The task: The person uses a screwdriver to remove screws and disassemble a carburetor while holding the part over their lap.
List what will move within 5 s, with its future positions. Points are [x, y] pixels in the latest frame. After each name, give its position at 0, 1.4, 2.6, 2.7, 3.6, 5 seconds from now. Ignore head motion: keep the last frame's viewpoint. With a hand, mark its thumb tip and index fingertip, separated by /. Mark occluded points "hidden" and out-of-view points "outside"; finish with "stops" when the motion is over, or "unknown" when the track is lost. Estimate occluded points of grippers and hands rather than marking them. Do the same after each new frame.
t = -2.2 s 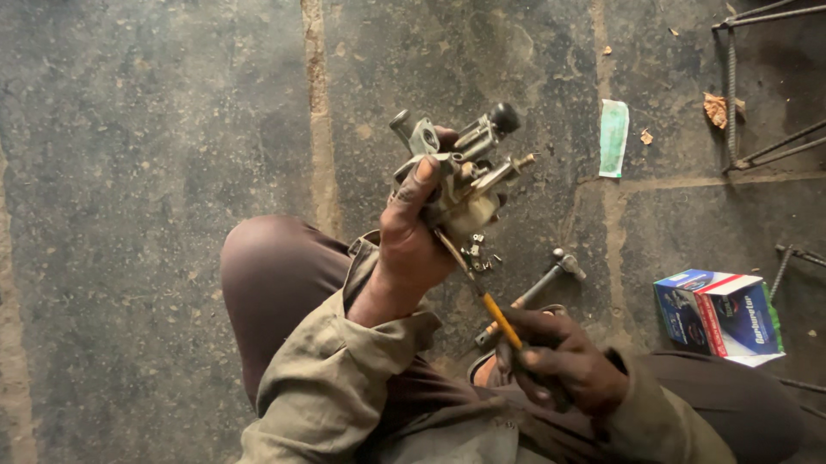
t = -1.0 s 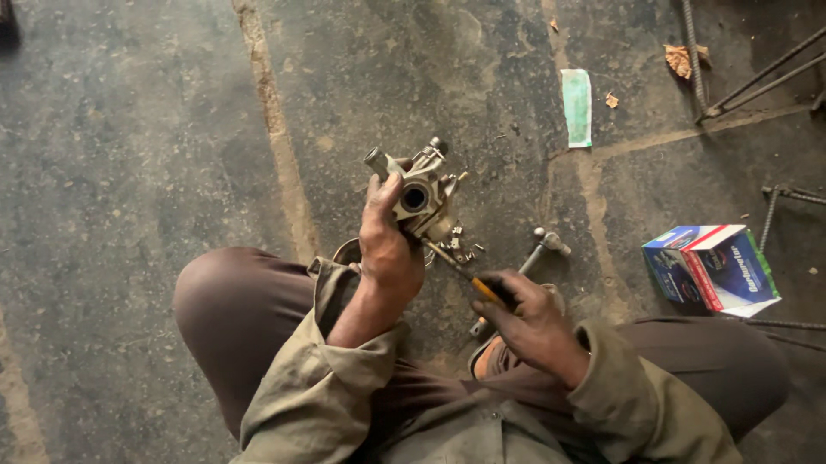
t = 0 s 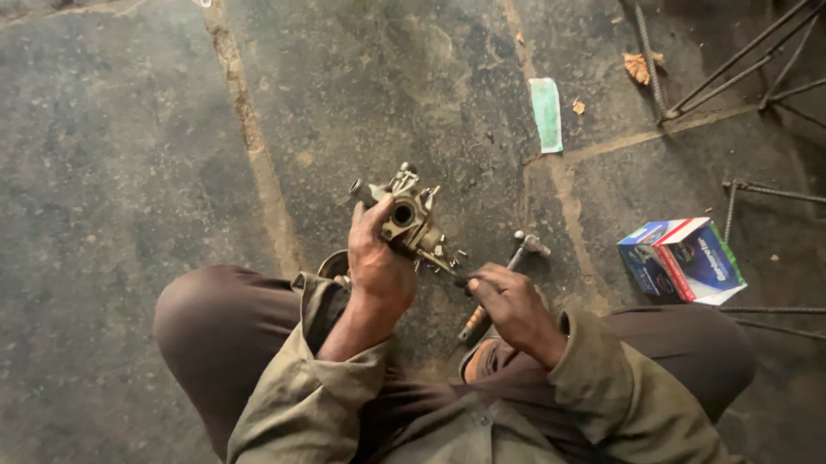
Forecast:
metal carburetor body: [404, 214] [407, 217] [414, 220] [415, 221] [414, 225] [417, 228]
metal carburetor float bowl: [427, 237] [423, 241] hidden hidden [440, 248] [448, 245]
left hand: [382, 200]/[390, 193] [397, 200]/[398, 195] [426, 211]/[416, 200] [426, 212]/[414, 200] [414, 209]/[413, 210] [412, 217]/[411, 215]
right hand: [474, 281]/[472, 284] [456, 281]/[456, 276] [432, 277]/[456, 275] [437, 280]/[444, 286] [454, 272]/[461, 265] [447, 270]/[454, 246]

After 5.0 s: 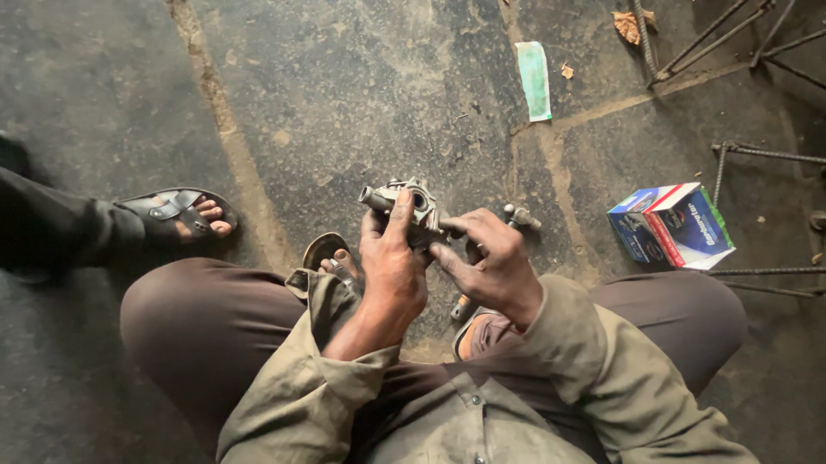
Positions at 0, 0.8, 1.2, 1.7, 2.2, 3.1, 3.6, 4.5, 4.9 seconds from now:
green and yellow screwdriver: hidden [517, 238] [524, 237] [522, 235] [522, 235] hidden hidden [460, 283] [460, 283]
metal carburetor float bowl: [439, 224] [438, 223] [439, 224] [437, 223] [438, 222] [444, 223] [442, 219] [464, 207] [452, 196]
left hand: [401, 198]/[399, 196] [417, 209]/[399, 199] [416, 215]/[396, 200] [414, 215]/[394, 199] [412, 215]/[395, 204] [413, 217]/[401, 199] [400, 211]/[413, 204] [373, 213]/[405, 185] [353, 202]/[389, 180]
right hand: [439, 250]/[445, 225] [438, 247]/[439, 228] [442, 245]/[440, 225] [440, 251]/[437, 231] [439, 251]/[437, 233] [440, 254]/[444, 239] [441, 250]/[445, 236] [496, 228]/[499, 223] [462, 203]/[472, 197]

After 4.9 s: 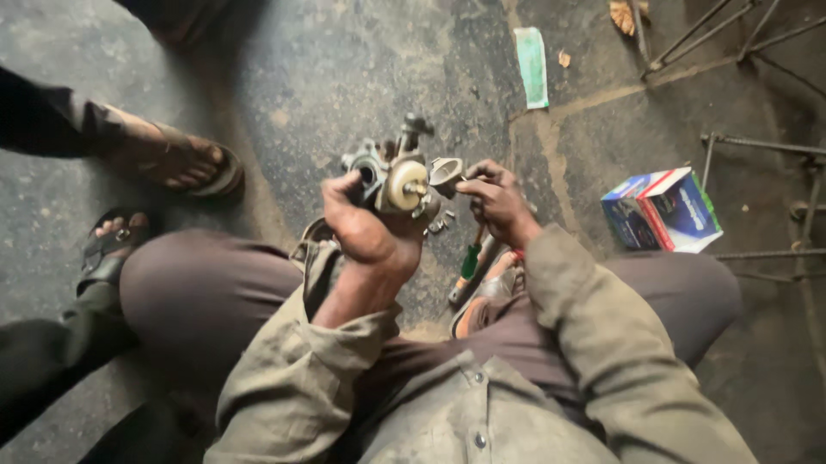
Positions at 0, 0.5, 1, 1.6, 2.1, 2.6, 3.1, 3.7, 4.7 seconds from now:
metal carburetor body: [387, 174] [365, 173] [371, 174] [400, 177] [413, 190] [413, 187] [414, 188] [408, 178] [401, 184]
cream plastic carburetor float: [408, 186] [391, 183] [395, 185] [407, 193] [434, 211] [418, 209] [415, 210] [416, 197] [414, 206]
left hand: [348, 171]/[384, 150] [335, 177]/[373, 152] [343, 178]/[382, 155] [361, 181]/[416, 163] [397, 188]/[435, 177] [402, 188]/[431, 188] [397, 187]/[428, 190] [386, 185]/[428, 177] [373, 192]/[408, 172]
right hand: [456, 180]/[466, 175] [423, 201]/[429, 198] [438, 206]/[440, 203] [463, 137]/[470, 117] [431, 237]/[443, 185] [439, 234]/[449, 189] [432, 234]/[438, 201] [433, 220]/[439, 206] [438, 220]/[421, 211]

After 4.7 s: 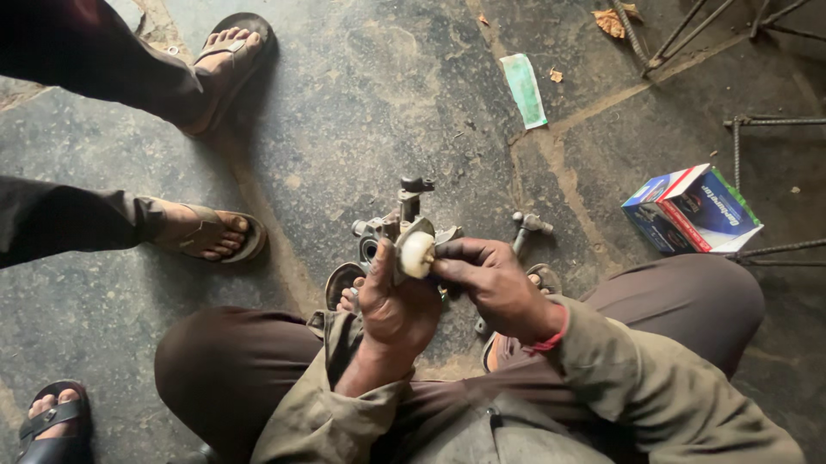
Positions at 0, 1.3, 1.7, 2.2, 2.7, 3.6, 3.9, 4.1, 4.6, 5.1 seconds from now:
metal carburetor body: [401, 235] [398, 232] [409, 242] [403, 246] [407, 250] [356, 231] [355, 230] [357, 229] [371, 226] [376, 207]
cream plastic carburetor float: [417, 254] [405, 247] [433, 256] [433, 260] [439, 282] [463, 256] [467, 252] stops
left hand: [376, 247]/[407, 223] [360, 235]/[412, 221] [405, 241]/[434, 233] [400, 237]/[414, 235] [388, 233]/[421, 231] [345, 219]/[364, 212] [351, 216]/[368, 208] [353, 218]/[369, 212] [319, 217]/[377, 207] [327, 202]/[387, 186]
right hand: [441, 264]/[425, 257] [442, 289]/[439, 283] [436, 305]/[435, 284] [442, 300]/[433, 279] [446, 303]/[443, 288] [451, 257]/[460, 259] [450, 252]/[454, 245] [465, 254]/[463, 247] [420, 295]/[409, 268] [340, 294]/[322, 255]

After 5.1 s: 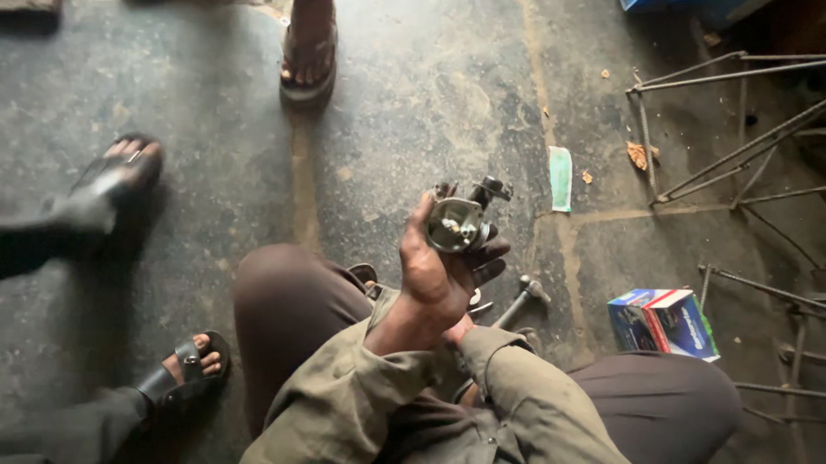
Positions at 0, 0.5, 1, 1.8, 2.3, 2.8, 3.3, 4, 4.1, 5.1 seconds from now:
metal carburetor body: [458, 219] [465, 213] [526, 213] [559, 250] [500, 209] [465, 183] [469, 175] [446, 155] [449, 155] [520, 175]
green and yellow screwdriver: hidden hidden [728, 235] [725, 221] [515, 238] [486, 229] [477, 226] [504, 271] [507, 277] [548, 357]
left hand: [420, 199]/[474, 206] [447, 192]/[481, 214] [518, 197]/[539, 193] [568, 252]/[576, 274] [473, 203]/[517, 214] [431, 191]/[483, 185] [437, 182]/[491, 178] [426, 155]/[466, 153] [426, 155]/[469, 155] [473, 199]/[536, 202]
right hand: [376, 286]/[370, 246] [459, 282]/[453, 237] [758, 224]/[806, 202] [715, 222]/[686, 218] [656, 289]/[673, 259] [609, 293]/[587, 292] [581, 307]/[559, 334] [561, 342]/[565, 314] [564, 341]/[573, 312] [602, 366]/[572, 405]

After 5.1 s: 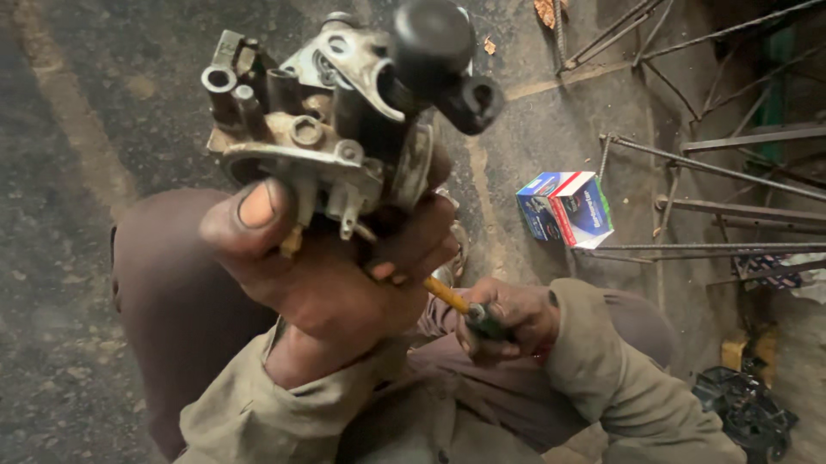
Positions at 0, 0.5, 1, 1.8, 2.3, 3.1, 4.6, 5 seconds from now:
metal carburetor body: [333, 122] [333, 136] [272, 98] [334, 128] [326, 129] [341, 106] [417, 152] [424, 151]
green and yellow screwdriver: [447, 295] [449, 300] [485, 206] [200, 429] [287, 437] [647, 252] [624, 227] [639, 237]
left hand: [252, 186]/[373, 169] [280, 195]/[392, 171] [228, 105]/[298, 87] [325, 105]/[357, 115] [318, 115]/[339, 115] [347, 96]/[371, 84] [426, 148]/[448, 151] [443, 154]/[461, 168]
right hand: [500, 310]/[473, 348] [494, 310]/[459, 350] [564, 264]/[579, 215] [661, 429]/[710, 410] [613, 402]/[649, 369] [785, 260]/outside outside outside

